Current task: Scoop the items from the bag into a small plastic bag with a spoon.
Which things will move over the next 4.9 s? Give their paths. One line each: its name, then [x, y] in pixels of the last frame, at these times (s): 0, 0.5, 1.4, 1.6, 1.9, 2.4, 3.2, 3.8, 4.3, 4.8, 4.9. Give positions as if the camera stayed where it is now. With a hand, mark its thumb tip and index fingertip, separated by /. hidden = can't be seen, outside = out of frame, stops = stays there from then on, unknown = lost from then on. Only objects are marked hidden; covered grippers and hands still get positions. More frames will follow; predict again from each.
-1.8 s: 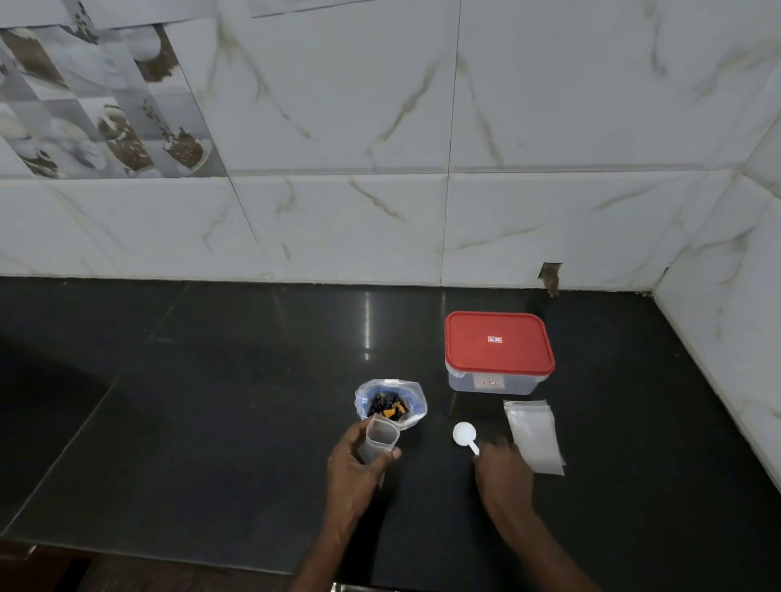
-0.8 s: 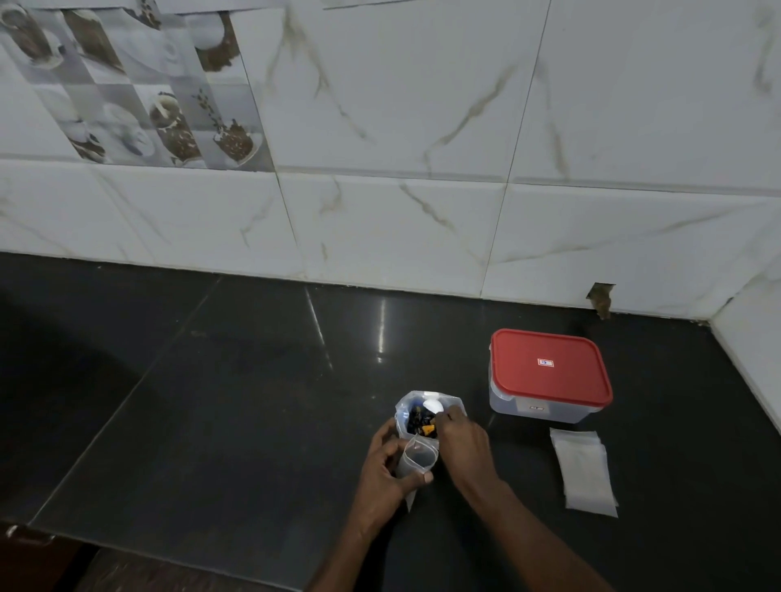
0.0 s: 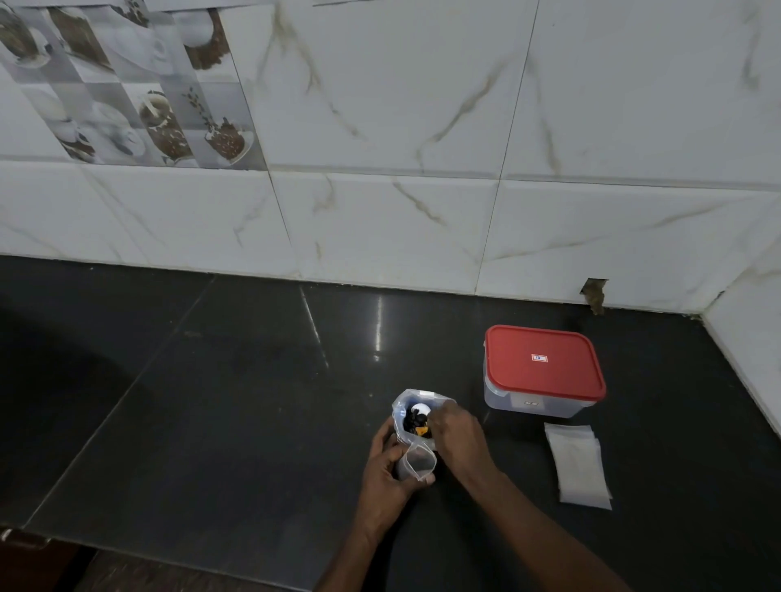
white plastic measuring spoon: [422, 413] [431, 411] [430, 410] [444, 413] [440, 418] [437, 423] [423, 432] [445, 416] [429, 411] [424, 415] [424, 415]
left hand: [436, 476]/[431, 442] [436, 475]/[429, 444] [435, 457]/[418, 436] [435, 463]/[420, 441] [436, 466]/[423, 440] [440, 466]/[428, 442] [442, 458]/[424, 441] [441, 465]/[428, 442] [442, 468]/[433, 445] stops
right hand: [433, 414]/[430, 413] [450, 414]/[444, 422] [454, 438]/[450, 430] [459, 452]/[460, 444] [448, 430]/[444, 421] [451, 425]/[446, 433] [445, 465]/[434, 452] [455, 448]/[455, 441] [434, 428]/[434, 426] [447, 423]/[435, 432] [445, 424]/[434, 431]

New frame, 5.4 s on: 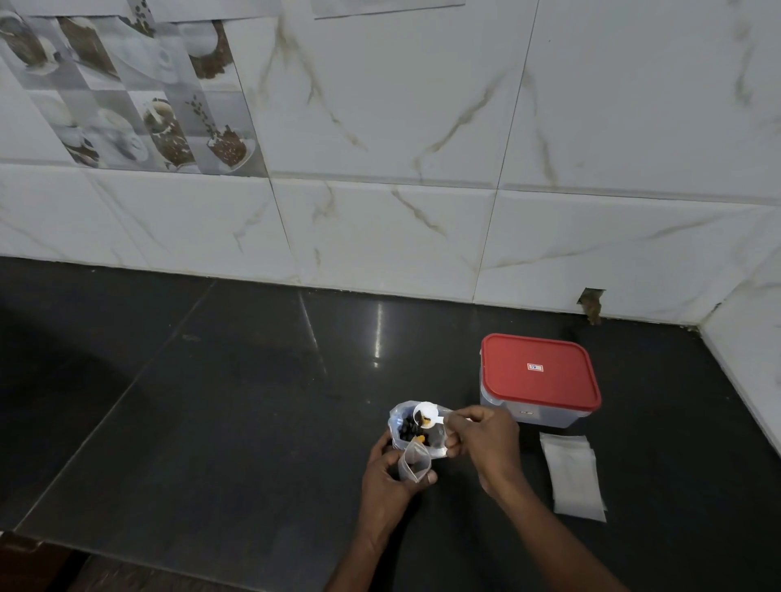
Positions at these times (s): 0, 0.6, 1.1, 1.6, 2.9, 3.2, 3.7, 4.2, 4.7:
white plastic measuring spoon: [428, 414] [419, 442] [440, 429] [448, 431] stops
small clear zip bag: [414, 464] [415, 468] [428, 478] [460, 500] [575, 544] [603, 553] [622, 567] [615, 550] [586, 535]
left hand: [437, 478]/[426, 449] [442, 469]/[426, 450] [439, 480]/[429, 456] [437, 477]/[423, 453] [495, 471]/[495, 472] [501, 462]/[497, 470] [505, 469]/[510, 470] [500, 459]/[502, 467] [499, 460]/[502, 462]
right hand: [454, 422]/[446, 426] [446, 466]/[438, 455] [454, 427]/[459, 409] [446, 491]/[432, 465] [514, 462]/[510, 463] [522, 462]/[519, 464] [515, 464]/[514, 464] [510, 456]/[508, 457] [503, 456]/[504, 455]

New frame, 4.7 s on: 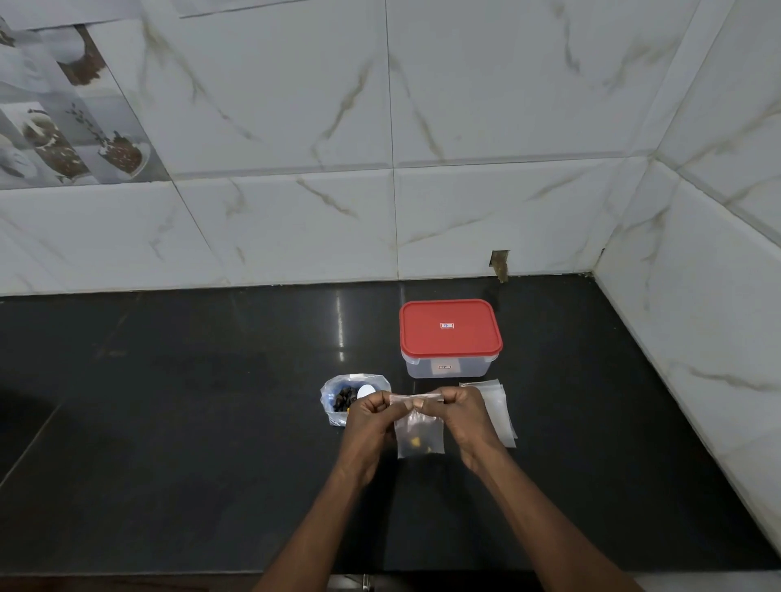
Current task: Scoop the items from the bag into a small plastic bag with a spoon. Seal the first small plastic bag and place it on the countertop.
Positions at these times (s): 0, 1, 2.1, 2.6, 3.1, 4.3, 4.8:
white plastic measuring spoon: [366, 392] [366, 392] [366, 392] [366, 392] [366, 392] [366, 392] [350, 390]
small clear zip bag: [419, 427] [419, 411] [427, 405] [398, 407] stops
small clear zip bag: [495, 410] [495, 410] [495, 410] [479, 412] [441, 408] [315, 409] [324, 421]
left hand: [411, 408]/[413, 409] [405, 401]/[408, 400] [404, 380]/[391, 376] [386, 424]/[383, 409] [431, 387]/[436, 400] [334, 413]/[316, 391] [334, 416]/[329, 401]
right hand: [413, 403]/[415, 403] [428, 395]/[426, 393] [438, 411]/[437, 418] [499, 412]/[489, 388] [447, 396]/[452, 412] [392, 382]/[402, 396] [373, 395]/[374, 387]

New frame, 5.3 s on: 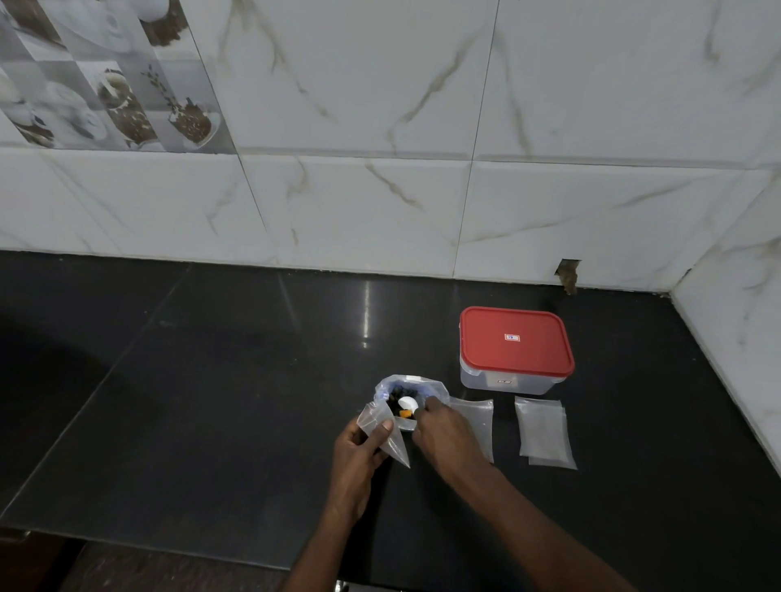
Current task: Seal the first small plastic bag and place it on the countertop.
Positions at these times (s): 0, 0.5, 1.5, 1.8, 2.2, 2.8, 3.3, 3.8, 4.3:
white plastic measuring spoon: [409, 404] [417, 408] [418, 385] [425, 397] [412, 402] [413, 388] [400, 396] [425, 396] [412, 402]
left hand: [392, 426]/[390, 412] [404, 430]/[395, 408] [420, 427]/[393, 406] [404, 432]/[389, 413] [406, 438]/[395, 416] [413, 431]/[389, 406] [420, 432]/[393, 406] [409, 436]/[398, 414] [406, 443]/[398, 419]
right hand: [425, 415]/[421, 413] [444, 402]/[444, 416] [447, 418]/[442, 410] [440, 438]/[437, 426] [424, 409]/[422, 416] [444, 401]/[437, 410] [432, 440]/[427, 425] [434, 425]/[431, 413] [432, 403]/[424, 418]

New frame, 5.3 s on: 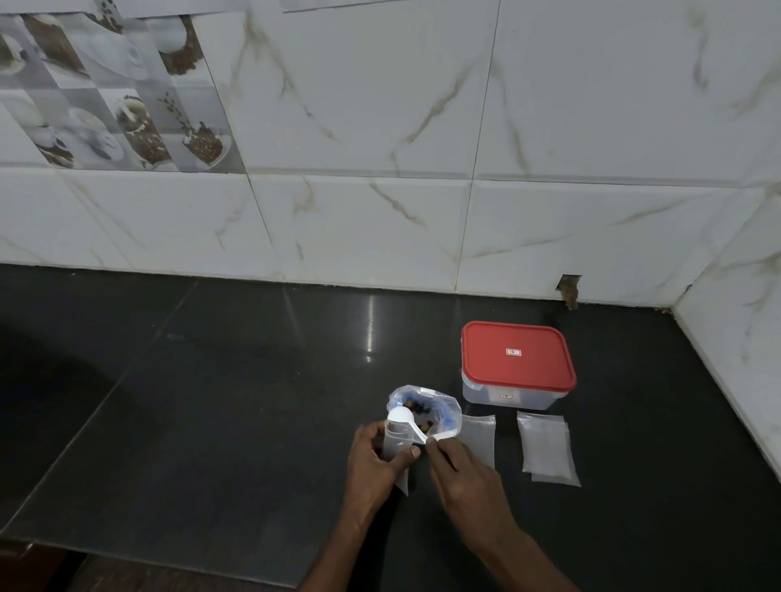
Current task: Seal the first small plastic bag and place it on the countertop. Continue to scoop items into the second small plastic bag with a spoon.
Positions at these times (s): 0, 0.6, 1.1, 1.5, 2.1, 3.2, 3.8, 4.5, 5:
white plastic measuring spoon: [404, 419] [433, 416] stops
small clear zip bag: [398, 447] [411, 439] [462, 465] [489, 465] [520, 488] [501, 477] [490, 433] [480, 434] [480, 434]
left hand: [419, 451]/[397, 429] [435, 448]/[412, 419] [452, 443]/[452, 442] [467, 444]/[466, 448] [490, 451]/[493, 462] [472, 445]/[468, 453] [415, 450]/[421, 441] [412, 471]/[417, 457] [447, 470]/[448, 459]
right hand: [437, 467]/[428, 452] [424, 431]/[435, 430] [462, 439]/[458, 432] [479, 442]/[476, 437] [495, 452]/[492, 449] [500, 455]/[496, 454] [492, 430]/[491, 433] [508, 455]/[504, 435] [546, 442]/[547, 431]

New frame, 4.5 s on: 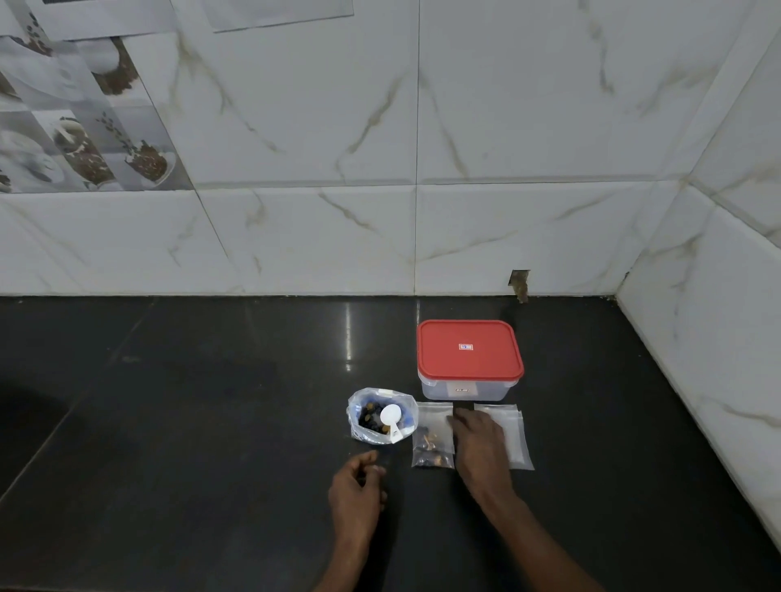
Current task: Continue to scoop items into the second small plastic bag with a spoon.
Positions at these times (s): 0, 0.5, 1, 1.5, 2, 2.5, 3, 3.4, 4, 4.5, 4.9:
white plastic measuring spoon: [392, 417] [392, 417] [392, 417] [392, 417] [392, 417] [392, 417] [392, 417] [387, 418] [377, 396] [385, 411] [374, 418]
small clear zip bag: [510, 433] [486, 434] [453, 444] [442, 453] [428, 463] [368, 440] [324, 428] [342, 439] [341, 444] [345, 448] [347, 440]
left hand: [372, 471]/[377, 457] [404, 465]/[405, 455] [430, 413]/[434, 434] [411, 439]/[417, 437] [413, 452]/[419, 434] [408, 454]/[376, 415] [354, 428]/[342, 417] [362, 441]/[351, 422] [357, 440]/[360, 428] [355, 442]/[363, 435] [360, 435]/[365, 423]
right hand: [466, 447]/[462, 427] [498, 430]/[498, 419] [459, 438]/[461, 428] [446, 451]/[446, 442] [430, 426]/[430, 429] [382, 419]/[379, 424] [411, 401]/[415, 410] [393, 427]/[402, 417] [393, 430]/[393, 400] [394, 423]/[391, 421] [392, 416]/[387, 426]

